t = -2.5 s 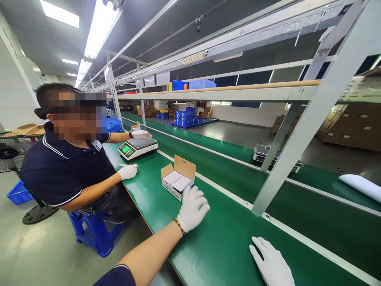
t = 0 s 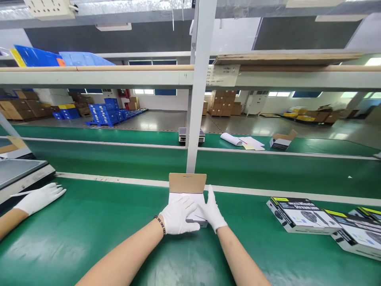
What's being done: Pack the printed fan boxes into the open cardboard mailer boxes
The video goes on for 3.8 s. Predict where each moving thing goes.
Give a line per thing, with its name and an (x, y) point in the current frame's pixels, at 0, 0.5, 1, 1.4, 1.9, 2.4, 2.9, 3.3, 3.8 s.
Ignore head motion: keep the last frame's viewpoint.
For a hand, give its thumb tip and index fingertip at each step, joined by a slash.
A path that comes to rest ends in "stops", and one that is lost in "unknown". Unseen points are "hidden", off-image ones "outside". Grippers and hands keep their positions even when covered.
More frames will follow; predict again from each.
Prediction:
printed fan box with cardboard lid: (188, 203) (186, 208) (191, 192) (190, 194) (189, 192) (188, 193) (189, 193) (235, 223) (336, 254)
left hand: (199, 226)/(196, 212) (181, 210)/(188, 205) (181, 196)/(178, 188) (177, 195)/(180, 192) (180, 194)/(175, 185) (180, 195)/(175, 184) (179, 196)/(174, 186) (192, 219)/(199, 218) (194, 218)/(197, 215)
right hand: (198, 194)/(205, 183) (201, 211)/(200, 206) (201, 200)/(197, 195) (200, 204)/(198, 199) (192, 202)/(189, 206) (191, 202)/(188, 206) (190, 200)/(188, 199) (208, 229)/(206, 215) (319, 268)/(301, 237)

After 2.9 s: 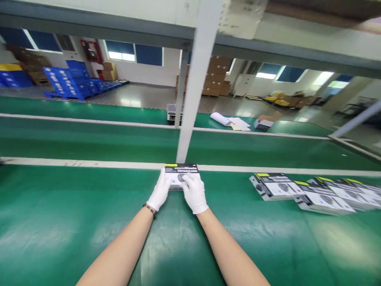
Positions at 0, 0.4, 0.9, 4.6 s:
printed fan box with cardboard lid: (181, 176) (224, 200) (299, 216) (298, 208)
left hand: (169, 177)/(163, 167) (183, 199)/(189, 196) (185, 197)/(187, 193) (177, 186)/(182, 186)
right hand: (181, 181)/(179, 180) (198, 206)/(196, 193) (284, 225)/(274, 203) (193, 178)/(180, 189)

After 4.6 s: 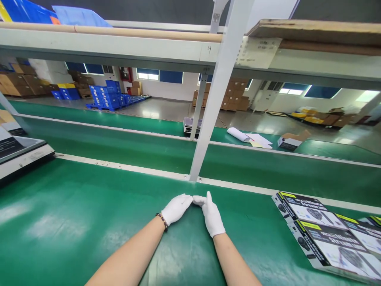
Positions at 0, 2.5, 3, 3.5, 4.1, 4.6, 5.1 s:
printed fan box with cardboard lid: (8, 135) (76, 188) (193, 197) (201, 193) (198, 194) (198, 193) (197, 200)
left hand: (191, 198)/(195, 200) (99, 188)/(84, 188) (197, 217)/(196, 209) (211, 196)/(212, 190) (179, 192)/(178, 178) (206, 214)/(205, 200) (187, 194)/(191, 188)
right hand: (208, 192)/(194, 201) (194, 196)/(188, 204) (216, 196)/(207, 189) (213, 197)/(209, 184) (201, 196)/(198, 189) (211, 179)/(216, 171) (208, 198)/(205, 192)

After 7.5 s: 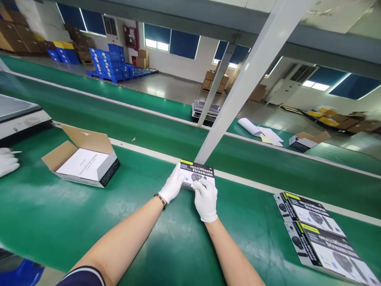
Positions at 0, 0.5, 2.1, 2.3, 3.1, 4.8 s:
printed fan box with cardboard lid: (196, 176) (195, 176) hidden hidden outside hidden
printed fan box with cardboard lid: (85, 160) (85, 160) (85, 164) (118, 171) (202, 185) (196, 185)
left hand: (183, 174)/(180, 163) (184, 174)/(181, 163) (114, 168)/(113, 170) (146, 178)/(146, 179) (206, 190)/(206, 189) (210, 199)/(212, 188)
right hand: (197, 184)/(192, 186) (197, 184)/(193, 184) (212, 193)/(207, 188) (209, 195)/(203, 189) (209, 193)/(203, 181) (211, 185)/(211, 182)

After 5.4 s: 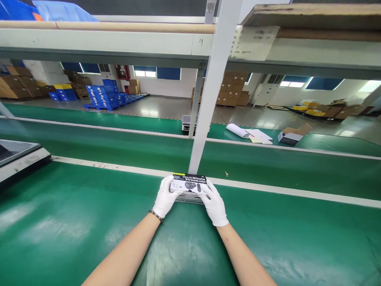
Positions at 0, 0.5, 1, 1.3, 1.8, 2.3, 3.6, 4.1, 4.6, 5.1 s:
printed fan box with cardboard lid: (189, 188) (188, 189) (188, 188) (187, 189) (186, 187) (187, 188) outside stops
printed fan box with cardboard lid: hidden hidden hidden hidden hidden hidden hidden outside outside (89, 193)
left hand: (180, 187)/(174, 178) (174, 186)/(177, 181) (179, 189)/(177, 181) (179, 190)/(178, 182) (178, 186)/(173, 175) (177, 186)/(174, 175) (182, 208)/(190, 204) (191, 213)/(188, 204) (175, 199)/(174, 196) (109, 197)/(112, 195)
right hand: (199, 191)/(198, 185) (198, 194)/(194, 189) (202, 192)/(199, 189) (200, 195)/(198, 191) (190, 196)/(186, 192) (191, 192)/(187, 189) (213, 195)/(214, 190) (183, 211)/(182, 204) (179, 206)/(178, 202) (175, 210)/(173, 205)

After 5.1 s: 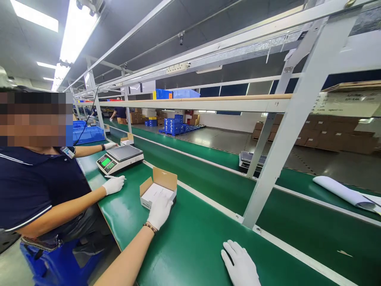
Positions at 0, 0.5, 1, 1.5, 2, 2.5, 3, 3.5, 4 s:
printed fan box with cardboard lid: (158, 191) (255, 251) (250, 244) (245, 246) (244, 234) (247, 242) (245, 235) (245, 230) (245, 230)
left hand: (173, 200)/(173, 201) (276, 285)/(269, 264) (268, 267)/(264, 260) (226, 226)/(222, 208) (263, 263)/(258, 253) (265, 274)/(271, 260) (236, 228)/(237, 222) (237, 234)/(233, 224) (234, 231)/(238, 226)

